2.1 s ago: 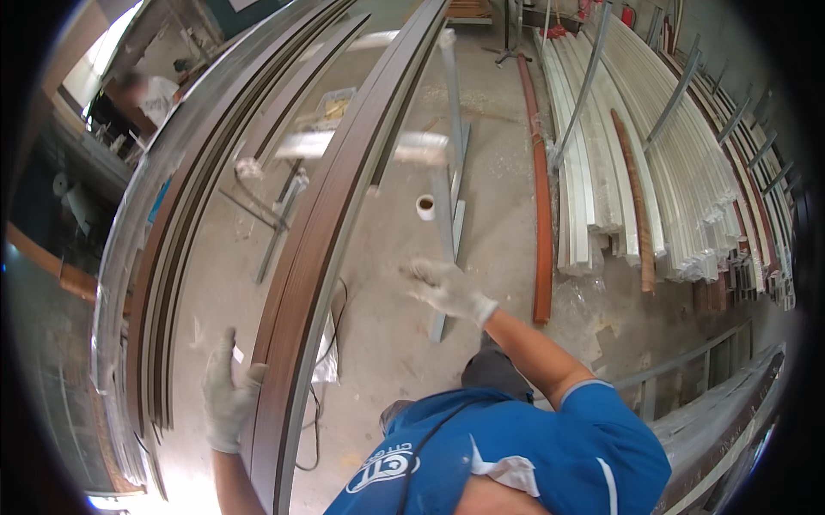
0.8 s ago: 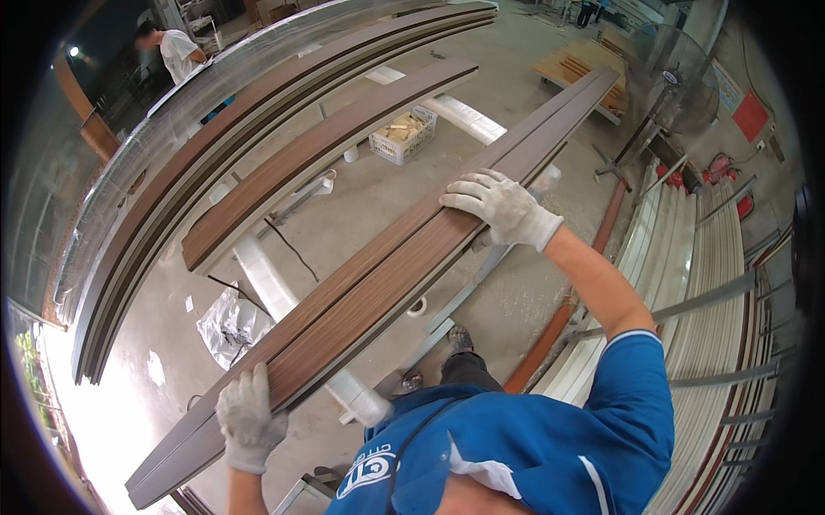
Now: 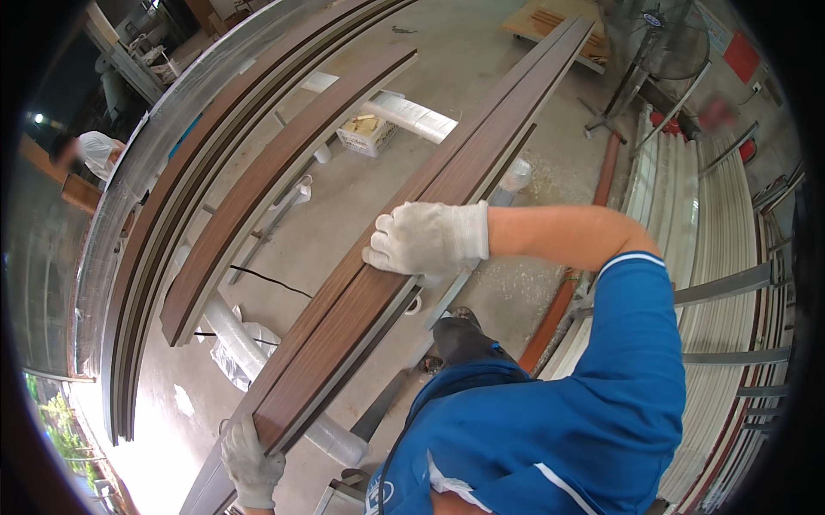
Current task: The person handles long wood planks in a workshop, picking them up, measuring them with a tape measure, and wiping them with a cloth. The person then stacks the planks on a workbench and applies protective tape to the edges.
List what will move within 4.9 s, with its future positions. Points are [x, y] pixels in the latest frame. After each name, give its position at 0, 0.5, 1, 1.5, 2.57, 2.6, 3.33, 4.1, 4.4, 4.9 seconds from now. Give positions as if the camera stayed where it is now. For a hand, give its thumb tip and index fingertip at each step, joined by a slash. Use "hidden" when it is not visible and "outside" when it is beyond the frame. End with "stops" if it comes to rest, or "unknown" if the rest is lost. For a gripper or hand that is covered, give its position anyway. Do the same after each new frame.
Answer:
long brown plank with cream underside: [380, 291] [319, 314] [297, 307] [309, 308] [395, 235] [393, 228] [365, 259] [352, 264] [386, 223] [392, 215]
left hand: [270, 453]/[246, 417] [246, 425]/[222, 398] [238, 344]/[226, 356] [270, 344]/[261, 358] [291, 381]/[259, 362] [296, 385]/[248, 360] [334, 410]/[276, 355] [348, 388]/[287, 336] [406, 313]/[344, 258] [402, 317]/[339, 266]
right hand: [411, 267]/[384, 252] [404, 180]/[394, 144] [391, 130]/[409, 107] [420, 152]/[442, 139] [420, 230]/[399, 178] [415, 241]/[391, 183] [438, 255]/[378, 198] [388, 235]/[369, 189] [374, 247]/[372, 202] [373, 250]/[372, 208]

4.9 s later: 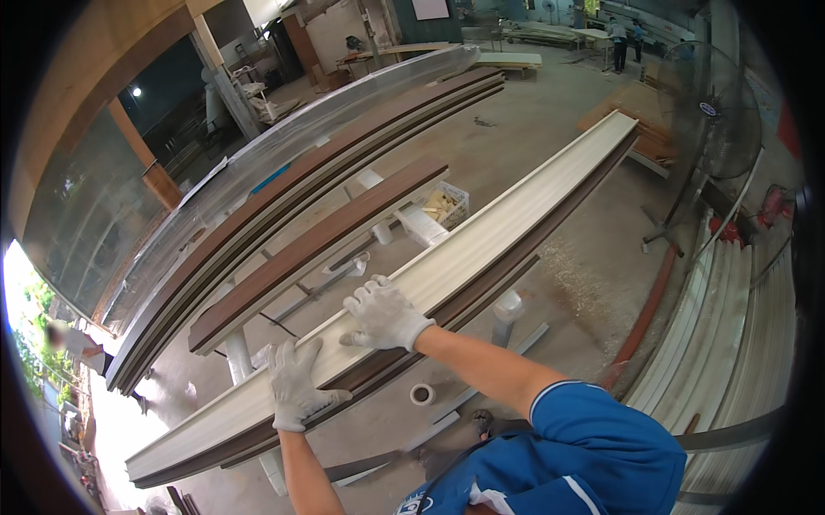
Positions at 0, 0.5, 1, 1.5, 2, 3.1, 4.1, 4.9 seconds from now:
long brown plank with cream underside: [380, 315] [345, 326] [305, 355] [274, 379] [263, 381] [273, 374] [251, 394] [222, 419]
left hand: [353, 398]/[316, 343] [351, 380]/[318, 328] [362, 376]/[328, 321] [331, 398]/[303, 356] [334, 396]/[304, 365] [287, 419]/[269, 416] [290, 412]/[260, 392] outside
right hand: [344, 340]/[357, 307] [350, 323]/[358, 295] [361, 306]/[358, 282] [323, 325]/[330, 304] [306, 324]/[325, 315] [305, 322]/[323, 313] [308, 317]/[327, 306] [239, 357]/[243, 337]

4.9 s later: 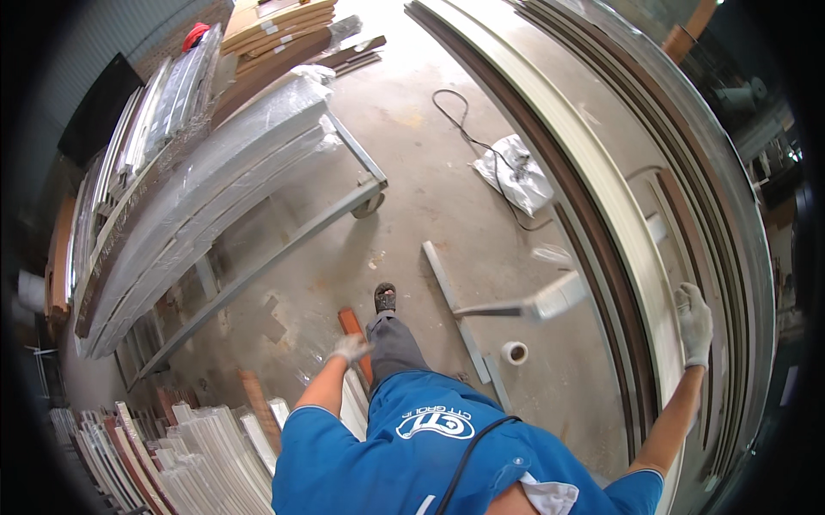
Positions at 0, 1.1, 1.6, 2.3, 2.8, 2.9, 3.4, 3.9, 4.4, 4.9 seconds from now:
long brown plank with cream underside: [651, 277] [546, 116] stops
bundle of brown strips in plastic wrap: [181, 148] [181, 148] [181, 148] [223, 150] [255, 142] [256, 142] [249, 145] [249, 143] [245, 134] [251, 130]
left hand: [375, 348]/[363, 346] [351, 175]/[345, 183] [344, 40]/[336, 37] [340, 42]/[330, 45] [311, 50]/[313, 66] [323, 50]/[327, 59] [327, 54]/[330, 57] [328, 52]/[331, 56] [322, 47]/[325, 51] [321, 37]/[324, 44]
right hand: [681, 290]/[687, 286] [490, 10]/[491, 3] outside [363, 17]/[350, 15] [354, 28]/[338, 41] [353, 27]/[338, 42] [356, 36]/[340, 46] [359, 36]/[343, 45] [350, 24]/[339, 37] [348, 16]/[333, 28]

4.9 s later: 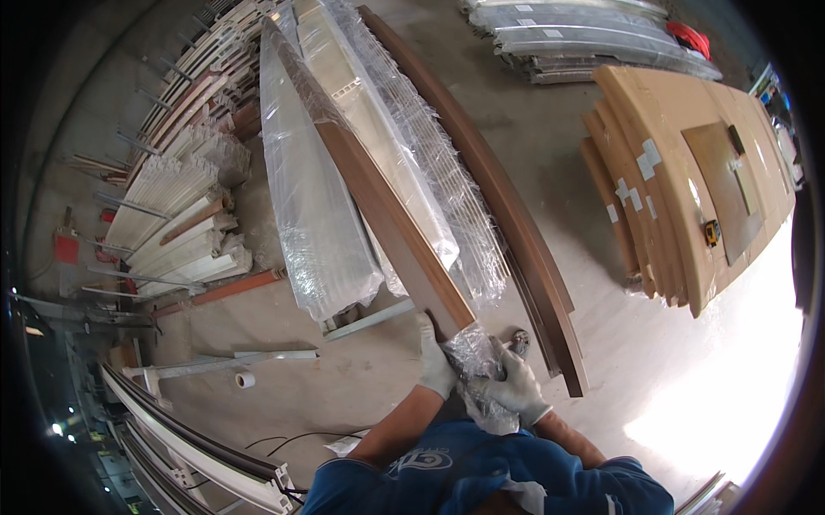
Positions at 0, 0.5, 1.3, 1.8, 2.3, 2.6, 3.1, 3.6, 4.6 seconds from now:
bundle of brown strips in plastic wrap: [367, 187] [360, 190] [354, 210] [340, 193] stops
yellow and black tape measure: [710, 232] [710, 232] [708, 233] [655, 388] [662, 407] [698, 367] [693, 273] [629, 124] outside
left hand: [417, 320]/[456, 314] [429, 306]/[461, 301] [438, 313]/[454, 306] [556, 330]/[542, 301] [651, 425]/[659, 393] [689, 389]/[700, 359] [682, 272]/[679, 272] [618, 128]/[616, 130] [314, 3]/[319, 4]
right hand: [475, 386]/[497, 339] [519, 350]/[527, 319] [700, 227]/[711, 220] [670, 385]/[664, 374] [679, 398]/[661, 390] [707, 361]/[697, 354] [701, 261]/[688, 262] [632, 131]/[618, 122] outside/[503, 1]

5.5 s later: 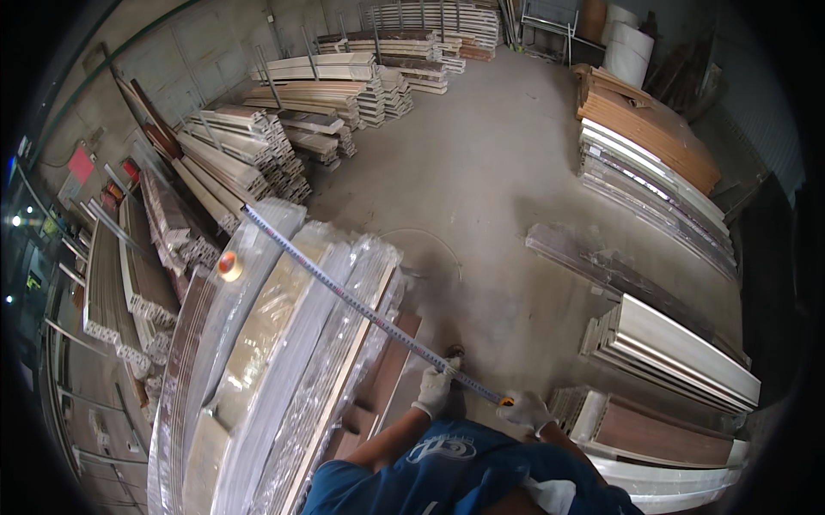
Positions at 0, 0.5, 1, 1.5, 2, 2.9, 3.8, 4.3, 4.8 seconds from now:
yellow and black tape measure: [508, 402] [558, 241] [569, 148] [522, 105] [522, 76] [520, 56] [481, 43] [476, 33] [443, 42]
left hand: [456, 361]/[462, 365] [477, 160]/[482, 177] [406, 104]/[413, 112] [477, 91]/[482, 96] [479, 66]/[483, 70] [465, 55]/[465, 57] [458, 42]/[462, 44] [422, 35]/[424, 35] [418, 42]/[419, 43]
right hand: [495, 415]/[499, 399] [550, 265]/[549, 260] [572, 178]/[569, 178] [520, 111]/[521, 114] [519, 79]/[521, 82] [523, 65]/[524, 67] [480, 44]/[480, 46] [482, 45]/[483, 46] [442, 44]/[443, 46]

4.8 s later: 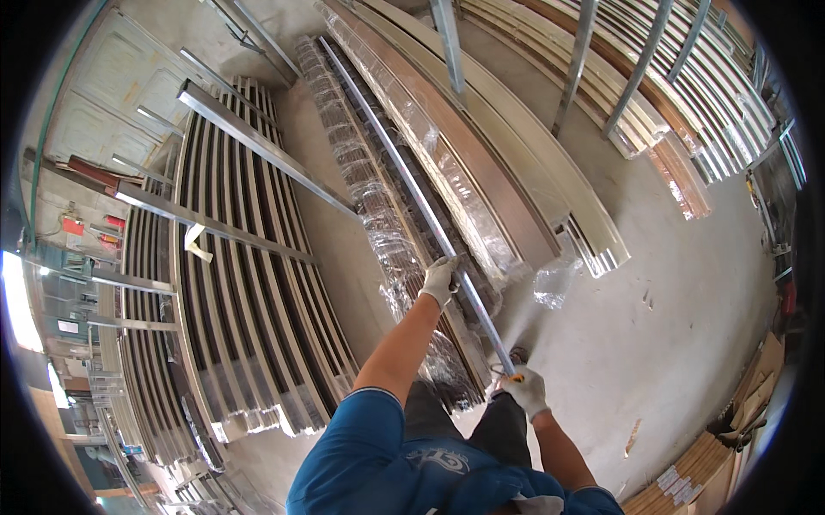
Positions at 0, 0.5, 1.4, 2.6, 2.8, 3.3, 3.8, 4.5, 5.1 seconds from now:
yellow and black tape measure: [514, 379] [437, 231] [407, 180] [421, 205] [447, 244] [493, 316] [491, 317] [491, 322] [490, 325]
left hand: [457, 256]/[460, 259] [368, 302]/[374, 305] [366, 357]/[372, 362] [394, 372]/[395, 376] [401, 387]/[395, 384] [410, 397]/[396, 385] stops
right hand: [503, 383]/[511, 379] [426, 235]/[432, 238] [397, 181]/[403, 183] [413, 205]/[418, 209] [437, 247]/[444, 248] [484, 318]/[490, 315] [480, 317]/[487, 316] [480, 323]/[488, 322] [481, 327]/[488, 325]

